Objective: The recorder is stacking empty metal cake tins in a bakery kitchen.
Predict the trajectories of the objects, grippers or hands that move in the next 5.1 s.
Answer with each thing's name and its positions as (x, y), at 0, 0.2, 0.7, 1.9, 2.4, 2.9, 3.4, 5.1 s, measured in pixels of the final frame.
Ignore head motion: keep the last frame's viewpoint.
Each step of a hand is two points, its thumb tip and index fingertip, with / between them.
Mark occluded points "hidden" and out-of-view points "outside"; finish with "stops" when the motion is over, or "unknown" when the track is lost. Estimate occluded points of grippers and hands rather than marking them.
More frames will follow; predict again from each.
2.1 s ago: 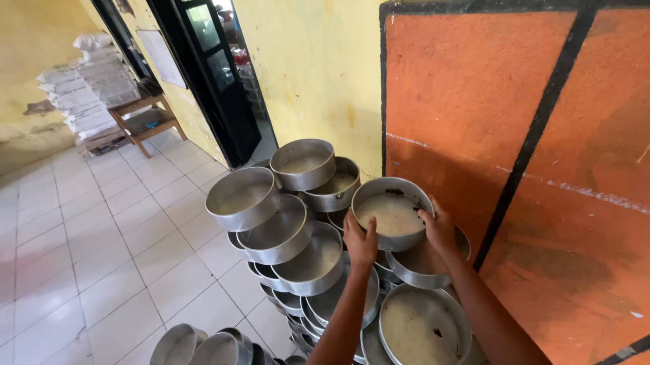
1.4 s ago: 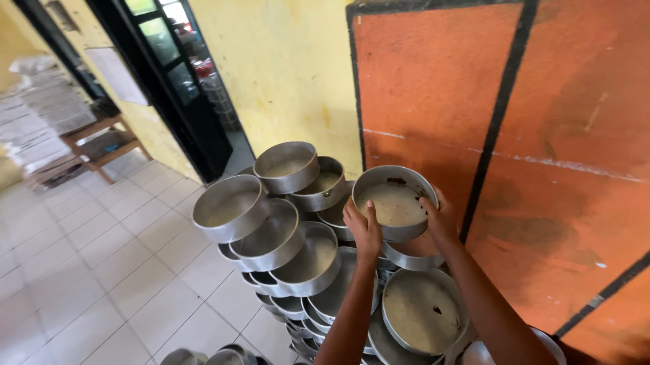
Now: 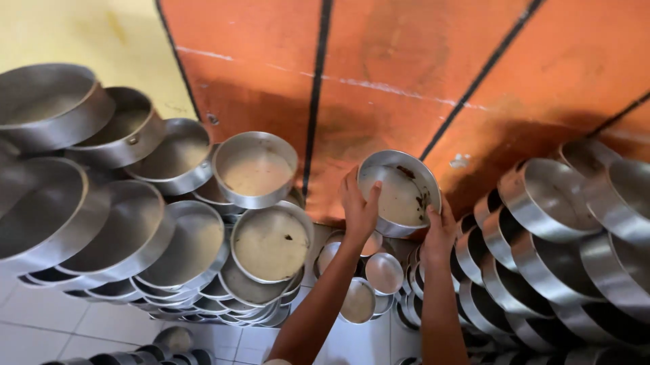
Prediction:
round metal cake tin with dark burnt patches: (398, 193) (407, 204) (394, 220) (388, 229) (387, 232) (388, 251) (383, 287) (379, 279)
left hand: (378, 184)/(357, 165) (406, 198)/(388, 179) (400, 215)/(386, 199) (383, 218)/(372, 202) (388, 219)/(376, 205) (390, 233)/(378, 220) (380, 256)/(375, 249) (372, 257)/(367, 249)
right hand: (431, 208)/(437, 194) (459, 219)/(464, 204) (461, 232)/(464, 218) (441, 234)/(445, 220) (448, 234)/(449, 221) (443, 241)/(447, 231) (432, 262)/(434, 252) unknown

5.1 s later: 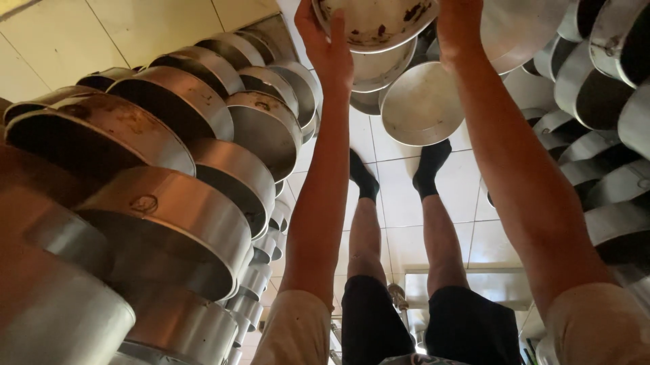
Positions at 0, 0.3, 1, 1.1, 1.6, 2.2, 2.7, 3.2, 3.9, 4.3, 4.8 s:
round metal cake tin with dark burnt patches: (378, 14) (371, 10) (268, 29) stops
left hand: (339, 14)/outside (328, 12)/outside (318, 26)/(298, 13) (314, 32)/(292, 17) (320, 68)/(304, 56) (347, 231)/(346, 220) (283, 339)/(289, 326) outside outside outside outside

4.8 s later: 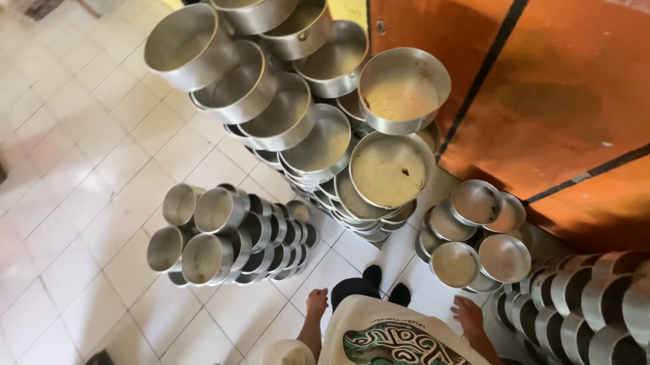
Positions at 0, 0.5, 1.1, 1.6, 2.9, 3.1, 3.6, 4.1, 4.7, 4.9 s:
round metal cake tin with a brown smear: (403, 90) (403, 90) (403, 90) (403, 90) (431, 76) (434, 82) (441, 102) (439, 108) (445, 116) (450, 123)
left hand: (328, 283)/(328, 289) (313, 249)/(315, 248) (298, 189)/(297, 185) (387, 138)/(364, 100) (412, 91)/(380, 74) (417, 99)/(384, 76) (419, 117)/(386, 91) (417, 122)/(386, 96) (421, 129)/(394, 101) (425, 136)/(400, 106)
right hand: (455, 295)/(453, 295) (467, 251)/(464, 248) (495, 197)/(490, 189) (515, 136)/(510, 122) (467, 74)/(468, 62) (467, 88)/(476, 76) (471, 110)/(487, 93) (469, 119)/(483, 103) (476, 127)/(493, 112) (481, 135)/(497, 122)

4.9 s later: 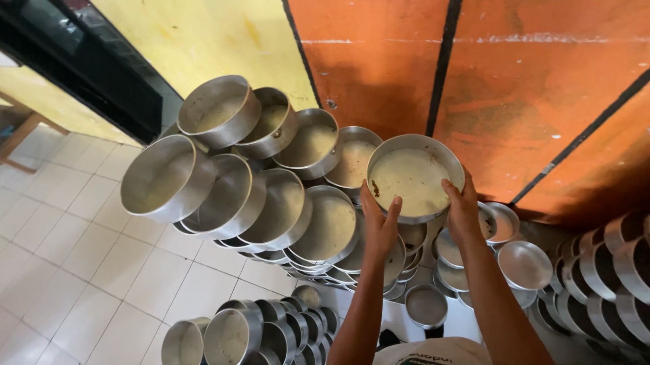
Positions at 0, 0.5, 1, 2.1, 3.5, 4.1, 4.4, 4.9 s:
round metal cake tin with a brown smear: (414, 178) (438, 194) (469, 202) (601, 213) (582, 237) (557, 251) (549, 254) (555, 248)
left hand: (399, 199)/(365, 180) (418, 212)/(390, 186) (450, 219)/(423, 190) (579, 214)/(556, 191) (561, 223)/(557, 210) (538, 237)/(532, 225) (529, 245)/(522, 232) (543, 244)/(534, 227)
right hand: (446, 180)/(453, 162) (470, 202)/(481, 184) (502, 214)/(512, 197) outside (627, 248)/(646, 236) (582, 250)/(606, 248) (573, 254)/(595, 255) (566, 260)/(592, 256)

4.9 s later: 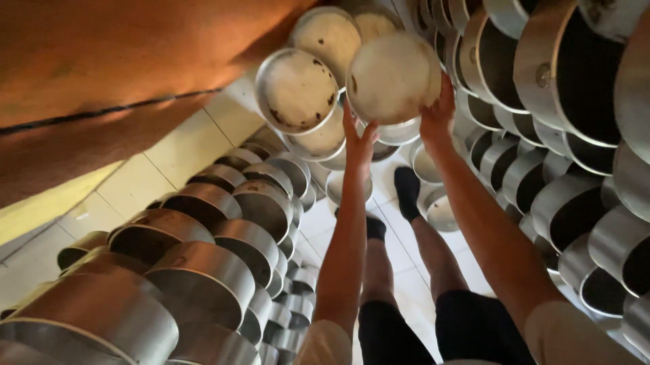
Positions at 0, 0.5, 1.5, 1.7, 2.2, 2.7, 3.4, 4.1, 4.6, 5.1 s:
round metal cake tin with a brown smear: (393, 79) (389, 61) (369, 78) stops
left hand: (378, 122)/(349, 99) (381, 107)/(354, 91) (375, 116)/(354, 106) (379, 149)/(362, 134) (359, 284)/(354, 277) (348, 348)/(349, 344) outside outside outside (370, 331)/(372, 330)
right hand: (416, 104)/(439, 71) (411, 91)/(432, 57) (423, 103)/(439, 78) (434, 131)/(447, 110) (482, 245)/(478, 241) (502, 314)/(497, 307) (493, 337)/(488, 330) (505, 342)/(501, 338) (509, 318)/(504, 315) (468, 260)/(468, 253)

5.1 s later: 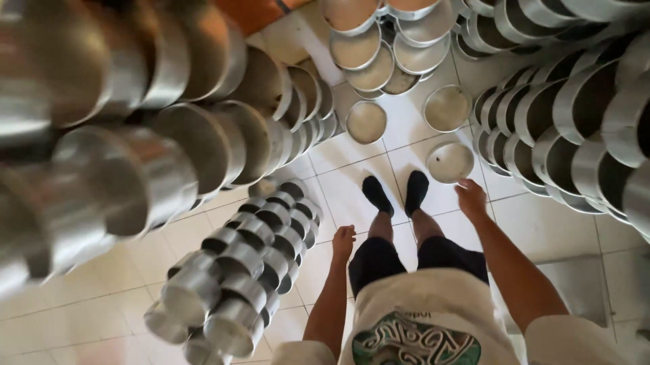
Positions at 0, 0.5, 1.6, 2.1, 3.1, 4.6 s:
plain round metal cake tin: (366, 122) (366, 122) (390, 104) (392, 124) (414, 92) (415, 64)
left hand: (352, 223)/(353, 226) (366, 171)/(366, 172) (380, 125)/(371, 109) (386, 144)/(373, 128) (405, 114)/(389, 97) (411, 100)/(394, 79)
right hand: (455, 185)/(457, 181) (423, 148)/(426, 139) (403, 115)/(406, 101) (405, 134)/(411, 119) (430, 111)/(440, 90) (426, 97)/(435, 75)

